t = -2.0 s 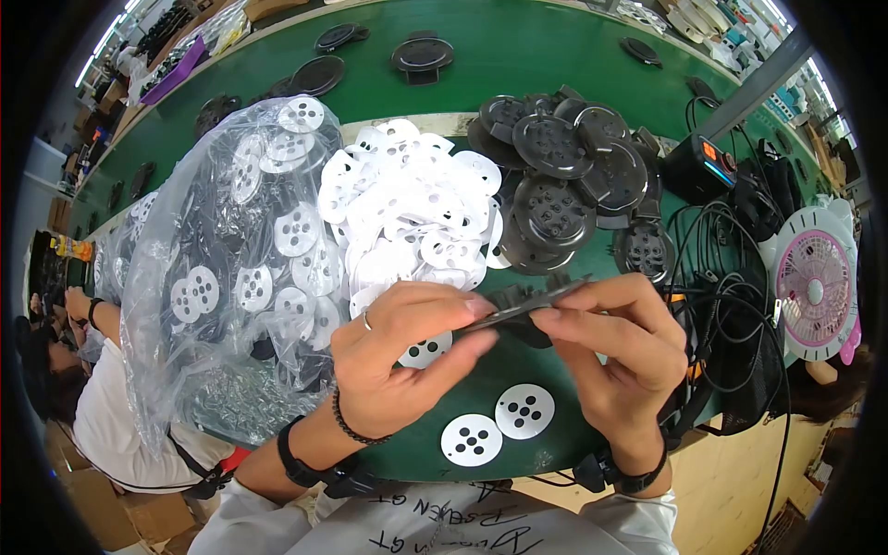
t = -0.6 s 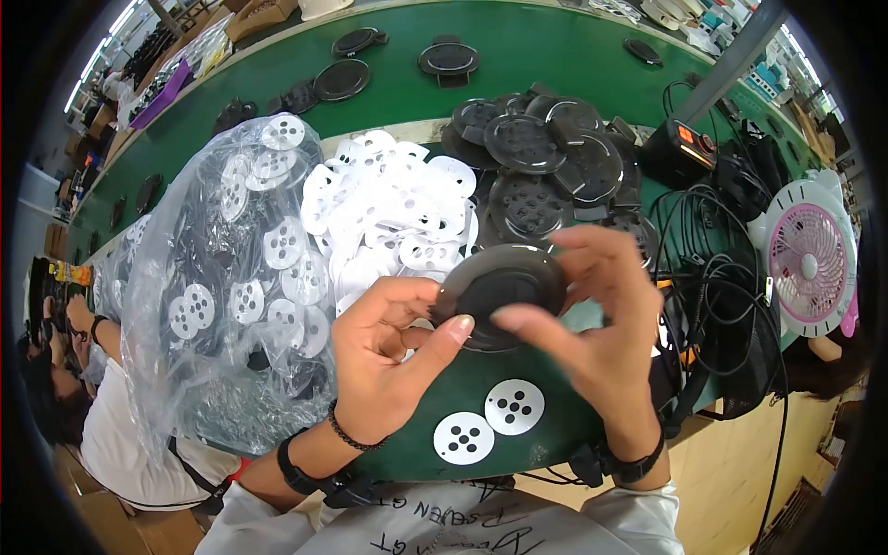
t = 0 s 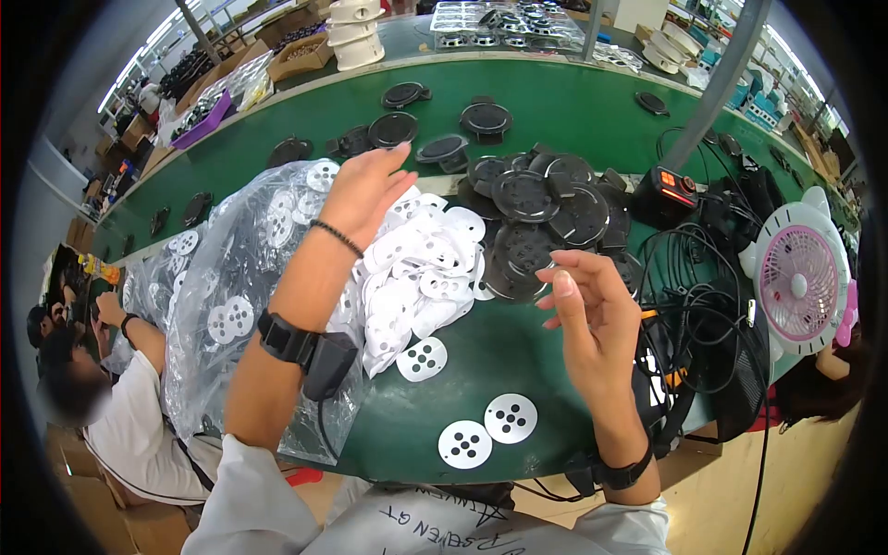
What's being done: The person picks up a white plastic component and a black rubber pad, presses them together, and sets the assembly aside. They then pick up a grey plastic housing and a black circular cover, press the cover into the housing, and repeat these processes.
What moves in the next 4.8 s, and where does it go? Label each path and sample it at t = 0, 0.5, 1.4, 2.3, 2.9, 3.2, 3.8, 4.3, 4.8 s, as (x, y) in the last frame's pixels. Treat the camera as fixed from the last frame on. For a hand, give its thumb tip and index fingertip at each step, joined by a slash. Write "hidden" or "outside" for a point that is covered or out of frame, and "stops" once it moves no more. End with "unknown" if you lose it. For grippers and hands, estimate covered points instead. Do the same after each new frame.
white perforated backing disc: (509, 418) (511, 418) (525, 347) (523, 338) (458, 322) (450, 340) (450, 349) (456, 350) (452, 339)
dark grey round plastic housing: (484, 121) (484, 121) (541, 117) (614, 225) (577, 244) stops
left hand: (398, 147)/(403, 147) (447, 151)/(438, 130) (550, 128)/(537, 115) (585, 241)/(605, 179) (466, 315)/(471, 288) (445, 327)/(464, 302) (453, 339)/(465, 305) (454, 337)/(468, 305) (459, 339)/(468, 293)
right hand: (557, 278)/(558, 258) (517, 423)/(513, 377) (534, 351)/(546, 327) (547, 328)/(541, 314) (502, 348)/(492, 330) (485, 351)/(476, 320) (479, 360)/(471, 332) (476, 361)/(476, 330) (483, 352)/(481, 323)

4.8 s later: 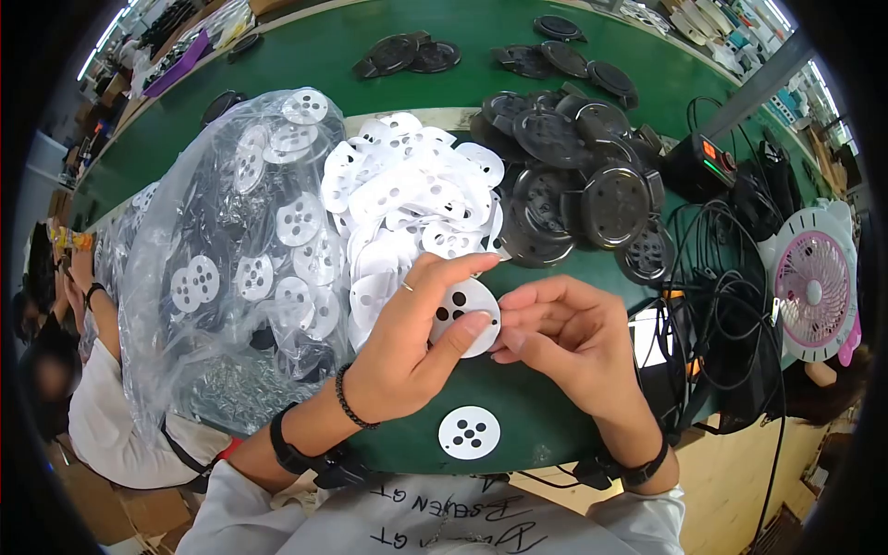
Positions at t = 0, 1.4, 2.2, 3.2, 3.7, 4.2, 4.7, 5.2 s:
white perforated backing disc: (465, 316) (464, 317) (466, 319) (478, 296) (482, 289) (485, 284) (509, 305) (464, 267)
black round rubber pad: hidden hidden hidden hidden hidden hidden (518, 297) (500, 291)
left hand: (478, 320)/(491, 259) (482, 320)/(487, 262) (484, 323)/(488, 262) (494, 341)/(488, 257) (486, 329)/(480, 298) (486, 331)/(487, 312) (501, 336)/(500, 299) (450, 264)/(444, 251)
right hand: (510, 338)/(507, 299) (509, 348)/(499, 301) (503, 345)/(497, 303) (524, 315)/(515, 284) (517, 320)/(534, 290) (517, 318)/(538, 303) (526, 322)/(549, 309) (537, 324)/(534, 307)

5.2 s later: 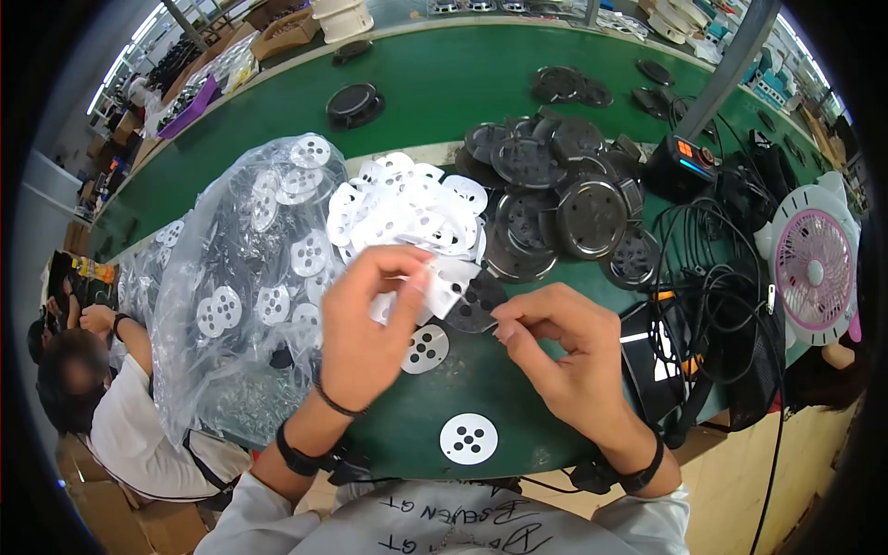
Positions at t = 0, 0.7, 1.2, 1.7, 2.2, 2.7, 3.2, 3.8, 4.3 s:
white perforated backing disc: (444, 284) (460, 110) hidden hidden hidden hidden hidden hidden hidden
black round rubber pad: (475, 302) (506, 281) (509, 293) (517, 278) (506, 303) (674, 209) (599, 245) (487, 342) (488, 335)
dark grey round plastic housing: (354, 104) (354, 104) (354, 104) (431, 83) (551, 163) (573, 280) (540, 275) (490, 301) (493, 304)
left hand: (431, 283)/(426, 272) (455, 94)/(444, 65) (428, 132)/(435, 126) (442, 93)/(411, 75) (567, 138)/(545, 119) (552, 296)/(560, 220) (505, 277)/(517, 244) (429, 327)/(434, 292) (441, 335)/(448, 315)
right hand: (511, 329)/(505, 314) (536, 314)/(536, 278) (536, 315)/(534, 283) (546, 301)/(555, 268) (538, 323)/(547, 271) (691, 242)/(725, 199) (626, 283)/(654, 236) (528, 350)/(516, 346) (524, 351)/(511, 333)

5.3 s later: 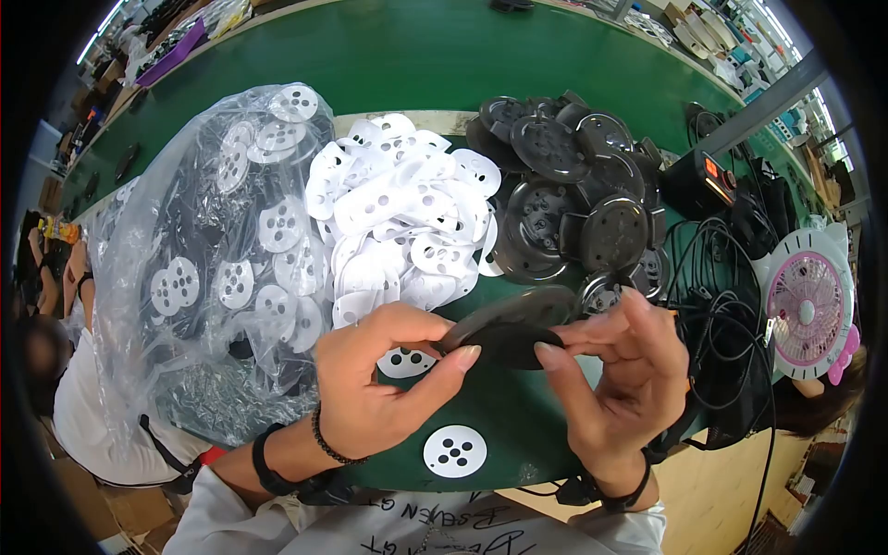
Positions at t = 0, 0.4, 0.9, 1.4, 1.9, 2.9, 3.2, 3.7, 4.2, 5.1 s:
black round rubber pad: (511, 347) (518, 348) (516, 350) (524, 352) (535, 324) (485, 30) (485, 30) (485, 30) hidden hidden
white perforated backing disc: (455, 451) (455, 451) (455, 451) (455, 451) (455, 451) (485, 435) (488, 427) (481, 409) (446, 369) (443, 367)
dark grey round plastic housing: (511, 323) (516, 323) (516, 328) (522, 338) (531, 315) (484, 37) (484, 37) (484, 37) (484, 37) hidden
dark grey round plastic housing: (605, 296) (605, 296) (605, 296) (605, 296) (606, 300) (608, 311) (607, 317) (602, 306) stops
left hand: (464, 356)/(447, 332) (472, 364)/(455, 338) (473, 363)/(463, 341) (477, 375)/(464, 354) (479, 340)/(463, 309) (483, 444)/(511, 392) (472, 389)/(482, 348) (472, 413)/(476, 341) (449, 384)/(461, 309) (455, 382)/(466, 314)
right hand: (545, 350)/(610, 286) (552, 350)/(620, 306) (550, 354)/(614, 328) (550, 344)/(617, 308) (581, 305)/(581, 277) (596, 348)/(641, 288) (584, 346)/(619, 287) (495, 412)/(506, 385) (500, 379)/(486, 342) (500, 391)/(481, 337)

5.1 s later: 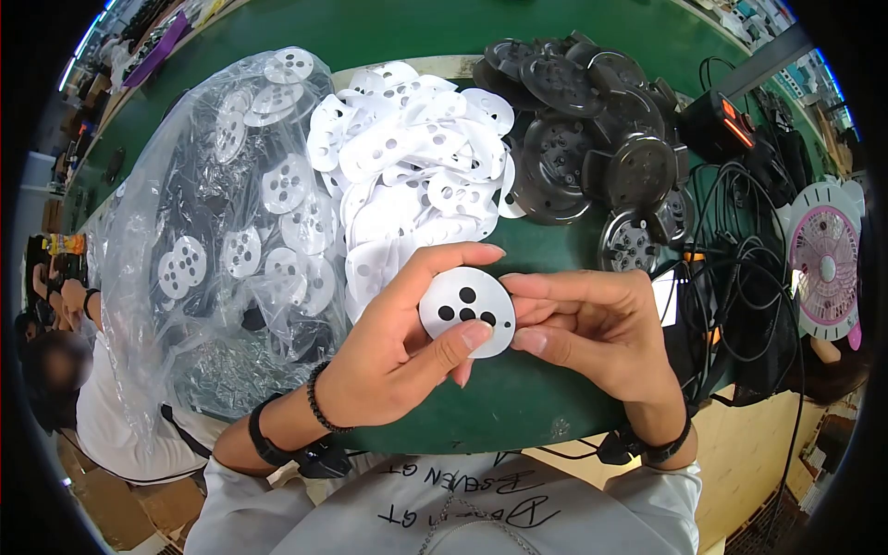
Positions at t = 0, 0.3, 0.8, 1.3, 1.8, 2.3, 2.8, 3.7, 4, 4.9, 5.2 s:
white perforated backing disc: (468, 314) (467, 313) (462, 309) (461, 310) (466, 318) (483, 338) (472, 300) (334, 202) hidden hidden hidden
black round rubber pad: hidden hidden hidden hidden hidden hidden hidden (561, 290) (730, 195) (771, 240) (656, 364)
dark grey round plastic housing: (631, 243) (631, 243) (631, 243) (631, 243) (631, 243) (631, 243) (631, 243) (631, 243) (631, 243) (591, 303) (555, 230)
left hand: (482, 329)/(489, 255) (479, 329)/(487, 259) (475, 328)/(478, 254) (477, 327)/(480, 256) (479, 334)/(485, 268) (514, 375)/(513, 285) (479, 345)/(490, 250) (355, 198)/(362, 153) (362, 141)/(333, 60) (506, 306)/(552, 255) (492, 269)/(498, 227)
right hand: (531, 338)/(508, 277) (529, 336)/(508, 277) (524, 333)/(505, 277) (524, 333)/(505, 276) (525, 330)/(507, 285) (498, 345)/(508, 309) (513, 324)/(521, 288) (598, 307)/(589, 270) (717, 246)/(732, 197) (744, 254)/(786, 200) (639, 326)/(656, 291)

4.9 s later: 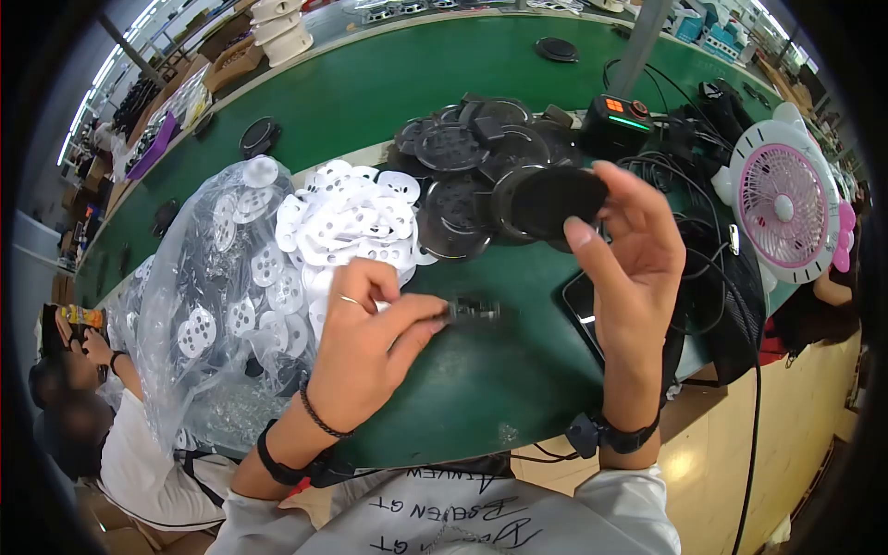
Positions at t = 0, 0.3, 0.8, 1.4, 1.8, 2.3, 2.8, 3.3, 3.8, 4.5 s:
black round rubber pad: (558, 203) (469, 329) (492, 340) (500, 336) (483, 319) (494, 318) (485, 319) (304, 104) (281, 92) (281, 92)
dark grey round plastic housing: (469, 309) (439, 264) (464, 291) (478, 300) (463, 295) (477, 299) (481, 306) (304, 107) (282, 93) (282, 93)
dark grey round plastic housing: (259, 136) (259, 136) (259, 136) (259, 136) (259, 136) (259, 136) (259, 136) (259, 136) (259, 136) (408, 59)
left hand: (405, 323)/(420, 279) (388, 298)/(391, 269) (391, 319)/(381, 296) (400, 322)/(392, 302) (403, 327)/(384, 299) (413, 323)/(398, 297) (418, 330)/(406, 304) (252, 157)/(265, 151) (325, 159)/(312, 131) (415, 76)/(409, 54)
right hand: (575, 227)/(600, 160) (478, 312)/(463, 279) (465, 323)/(446, 318) (479, 314)/(451, 299) (477, 305)/(445, 267) (474, 294)/(504, 225) (456, 312)/(483, 259) (505, 252)/(502, 218) (516, 247)/(516, 223) (511, 252)/(513, 232)

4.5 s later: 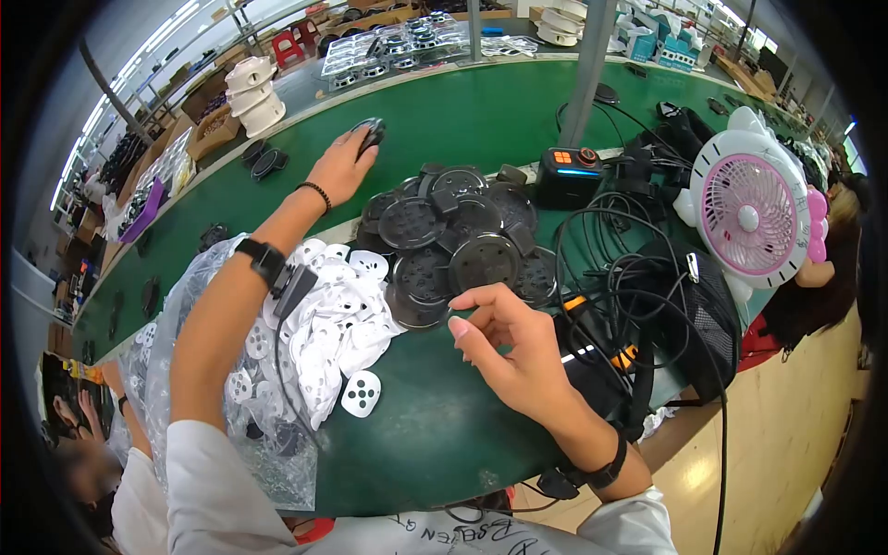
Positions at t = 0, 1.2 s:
dark grey round plastic housing: (368, 135) (479, 287)
left hand: (375, 152)/(369, 129) (338, 501)/(334, 479)
right hand: (460, 325)/(462, 307) (572, 424)/(623, 378)

